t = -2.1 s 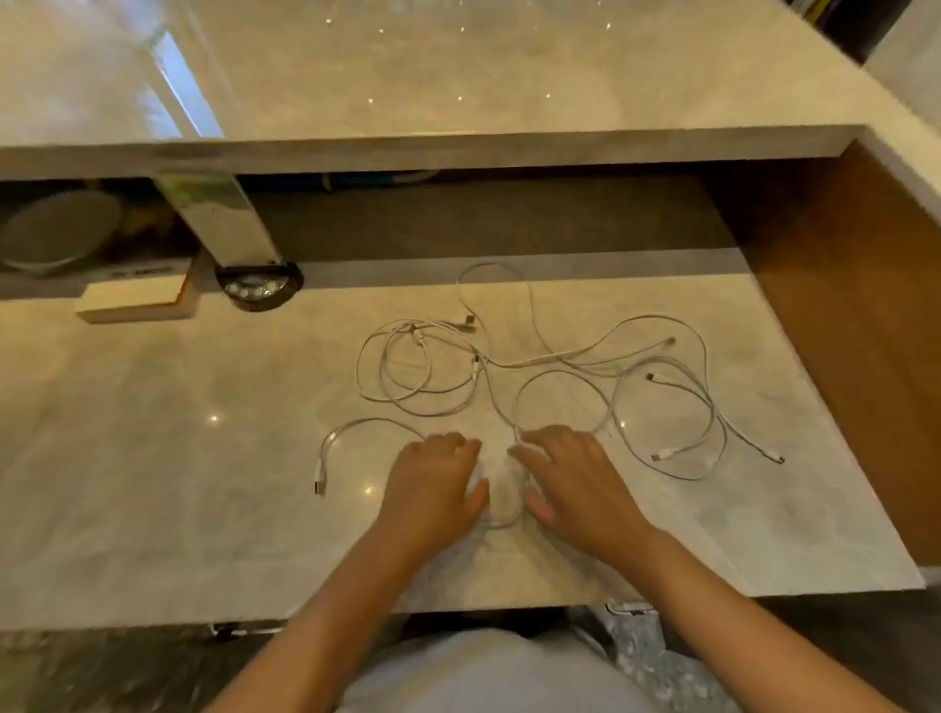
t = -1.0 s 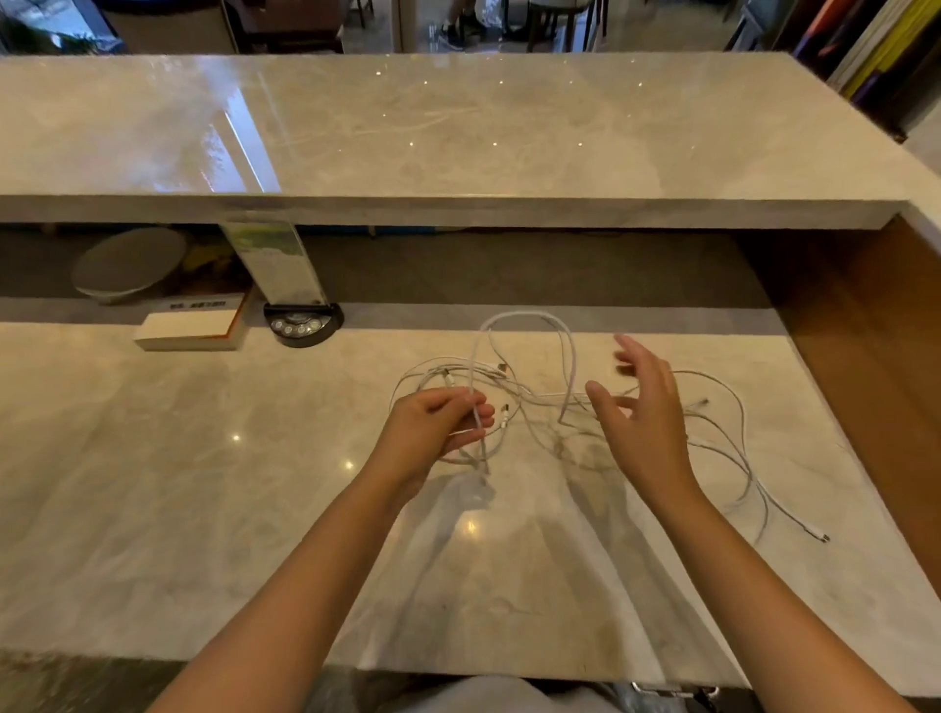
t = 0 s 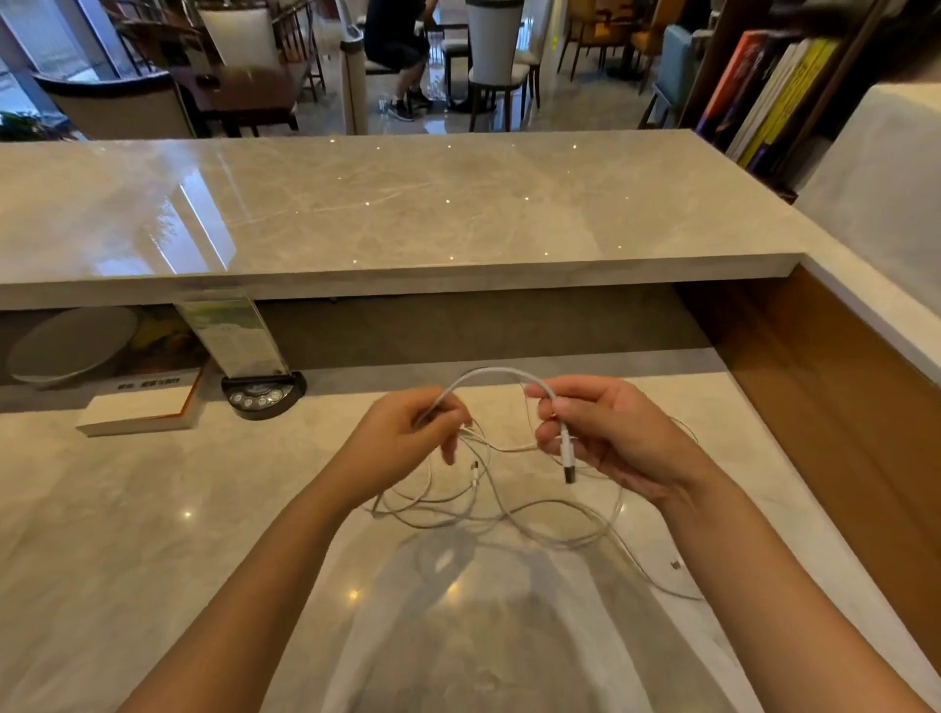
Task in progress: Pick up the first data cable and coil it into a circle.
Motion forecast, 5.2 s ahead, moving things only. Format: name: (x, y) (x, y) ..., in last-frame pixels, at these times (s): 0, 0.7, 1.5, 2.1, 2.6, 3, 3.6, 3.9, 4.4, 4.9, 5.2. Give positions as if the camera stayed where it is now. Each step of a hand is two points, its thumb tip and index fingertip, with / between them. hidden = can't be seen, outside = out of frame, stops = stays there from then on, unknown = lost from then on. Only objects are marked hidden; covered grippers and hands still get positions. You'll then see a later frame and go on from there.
white USB data cable: (485, 478) (491, 517) (510, 499) (514, 493) (523, 502) (495, 438) (484, 413) (489, 396) (467, 421) (448, 430) (438, 430)
left hand: (453, 409)/(466, 420) (487, 401)/(508, 404) (492, 429)/(515, 419) (497, 421)/(523, 407) (521, 438)/(548, 437) (461, 365)/(478, 362) (412, 372)/(432, 369) (439, 399)/(462, 398) (446, 403)/(469, 395) (396, 393)/(410, 382) (378, 391)/(388, 379)
right hand: (557, 399)/(537, 386) (501, 455)/(485, 453) (528, 424)/(512, 417) (539, 403)/(532, 389) (562, 375)/(553, 397) (513, 459)/(482, 493) (567, 403)/(578, 425) (541, 343)/(513, 354) (456, 426)/(453, 423) (492, 469)/(478, 472) (568, 448)/(567, 470)

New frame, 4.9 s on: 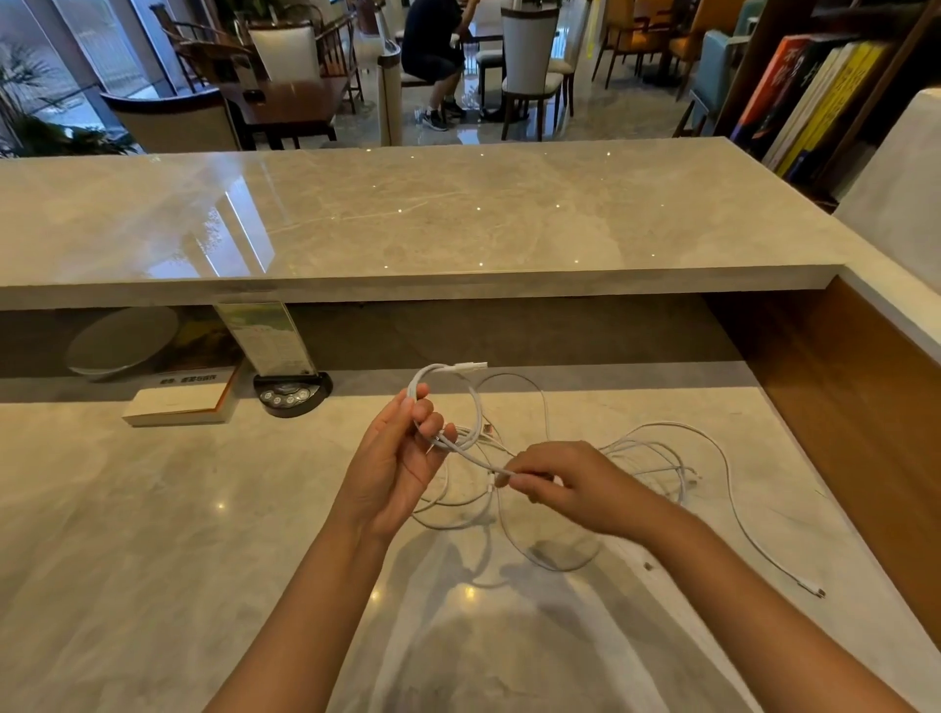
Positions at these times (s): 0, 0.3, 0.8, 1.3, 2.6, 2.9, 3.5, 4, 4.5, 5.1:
white USB data cable: (463, 434) (453, 433) (499, 445) (467, 425) (505, 459) (503, 444) (489, 458) (505, 473) (505, 458) (495, 438)
left hand: (414, 395)/(427, 386) (394, 393)/(405, 382) (460, 425)/(468, 426) (445, 415)/(470, 397) (472, 432)/(492, 439) (469, 428)/(488, 411) (460, 430)/(485, 427) (478, 432)/(506, 433) (464, 433)/(506, 439) (455, 423)/(465, 429)
right hand: (505, 475)/(492, 477) (583, 457)/(581, 480) (549, 341)/(549, 370) (462, 457)/(458, 441) (518, 403)/(501, 401) (521, 393)/(506, 383) (539, 484)/(530, 504) (514, 438)/(531, 472) (518, 441)/(534, 473) (555, 464)/(550, 463)

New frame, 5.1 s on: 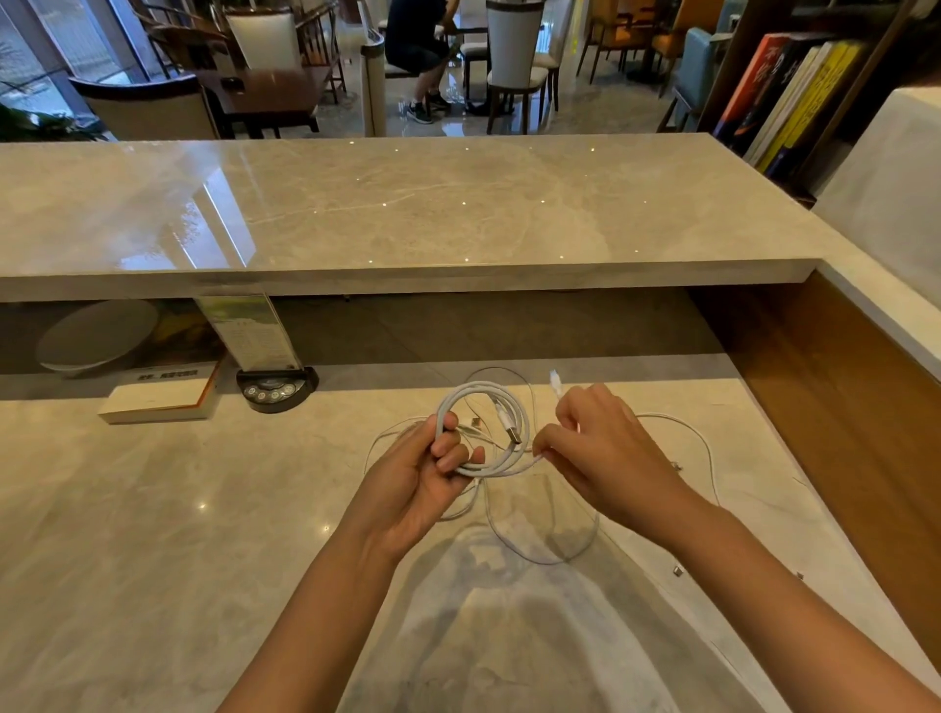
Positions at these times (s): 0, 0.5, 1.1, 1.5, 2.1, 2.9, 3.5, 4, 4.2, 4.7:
white USB data cable: (485, 431) (496, 446) (495, 447) (496, 450) (501, 464) (502, 473) (510, 467) (515, 482) (520, 486) (508, 480)
left hand: (445, 415)/(455, 422) (460, 431)/(483, 440) (458, 433)/(470, 442) (452, 430)/(470, 436) (466, 445)/(478, 452) (475, 449)/(496, 454) (475, 435)/(509, 449) (480, 446)/(497, 466) (485, 446)/(503, 447) (496, 443)/(498, 445)
right hand: (545, 456)/(539, 454) (515, 432)/(521, 429) (543, 404)/(530, 402) (541, 460)/(512, 472) (499, 467)/(488, 419) (498, 447)/(501, 436) (547, 418)/(547, 419) (536, 434)/(514, 458) (541, 447)/(519, 470) (530, 443)/(502, 454)

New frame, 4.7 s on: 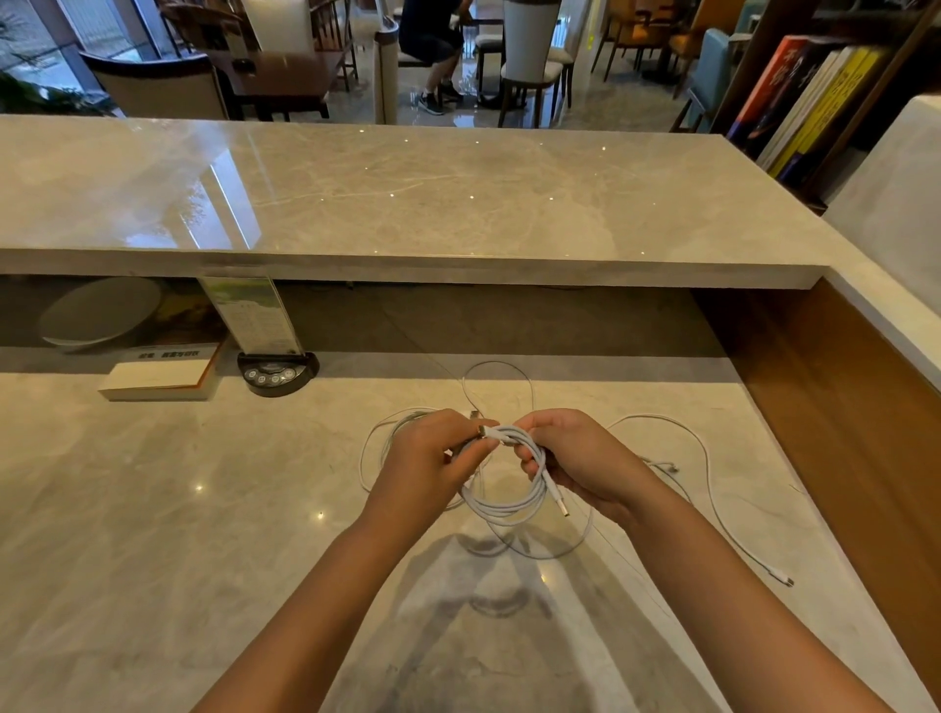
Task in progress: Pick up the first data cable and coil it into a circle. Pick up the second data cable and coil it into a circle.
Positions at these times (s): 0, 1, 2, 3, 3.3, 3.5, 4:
white USB data cable: (504, 472) (485, 469) (504, 483) (279, 602) (281, 604) (283, 608) (380, 610)
left hand: (494, 435)/(496, 437) (472, 436)/(494, 463) (475, 464)/(494, 465) (308, 597)/(315, 564) (311, 597)/(317, 575) (318, 584)/(311, 552) (507, 557)/(508, 504)
right hand: (528, 437)/(499, 446) (512, 426)/(512, 424) (525, 462)/(524, 453) (369, 574)/(362, 569) (369, 570)/(372, 569) (367, 568)/(375, 557) (552, 568)/(541, 535)

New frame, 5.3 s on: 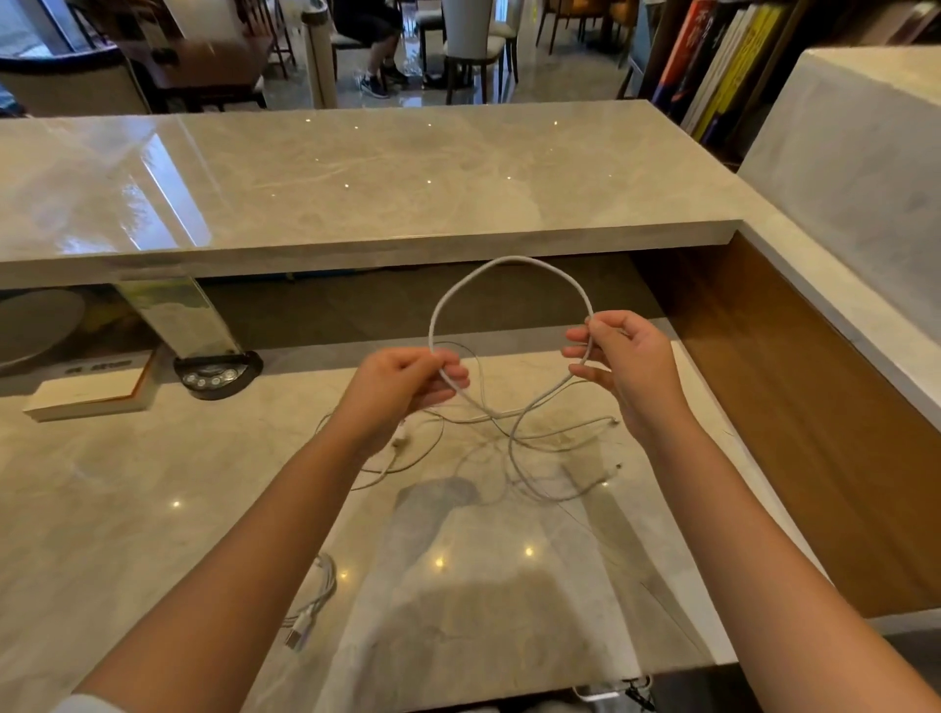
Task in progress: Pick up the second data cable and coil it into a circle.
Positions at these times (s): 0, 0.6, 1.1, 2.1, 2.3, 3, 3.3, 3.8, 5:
white USB data cable: (510, 345) (493, 382) (488, 397) (481, 414) (474, 422) (455, 456) (458, 456) (479, 443) (486, 445)
left hand: (441, 352)/(460, 356) (426, 293)/(461, 299) (434, 424)/(462, 416) (443, 443)/(461, 439) (433, 456)/(451, 438) (462, 435)/(486, 447) (464, 429)/(492, 451) (450, 434)/(470, 427) (451, 440)/(469, 437)
right hand: (594, 320)/(581, 319) (522, 368)/(502, 376) (534, 404)/(523, 395) (542, 348)/(549, 347) (560, 359)/(568, 362) (452, 474)/(444, 473) (463, 456)/(454, 451) (488, 432)/(479, 408) (500, 422)/(487, 393)

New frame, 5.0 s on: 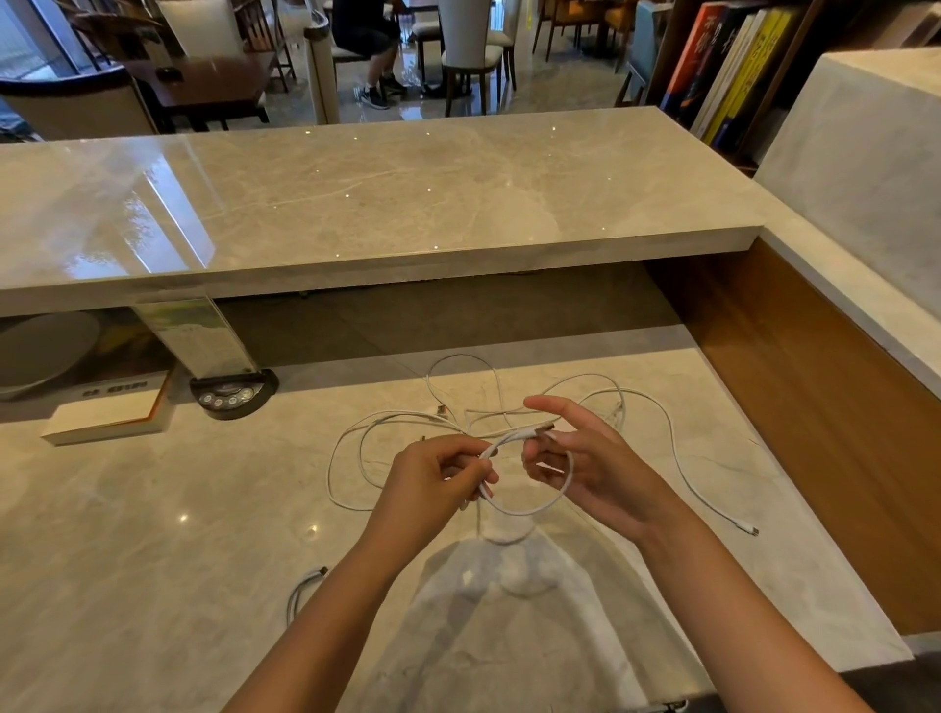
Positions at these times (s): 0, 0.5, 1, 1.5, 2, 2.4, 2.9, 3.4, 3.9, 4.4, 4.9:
white USB data cable: (522, 468) (523, 479) (507, 421) (433, 451) (464, 446) (436, 454) (415, 451) (472, 489) (424, 464) (442, 447) (457, 453)
left hand: (481, 461)/(499, 457) (486, 455)/(508, 466) (482, 418)/(498, 418) (373, 372)/(395, 372) (414, 440)/(429, 446) (415, 435)/(441, 425) (380, 417)/(392, 408) (437, 466)/(442, 467) (428, 454)/(455, 456) (409, 443)/(426, 431) (420, 445)/(433, 436)
right hand: (533, 442)/(517, 412) (540, 416)/(533, 433) (562, 374)/(532, 360) (511, 516)/(513, 537) (523, 389)/(522, 400) (445, 431)/(426, 423) (442, 508)/(424, 489) (535, 452)/(572, 455) (430, 472)/(415, 438) (451, 490)/(429, 466) (518, 478)/(505, 479)

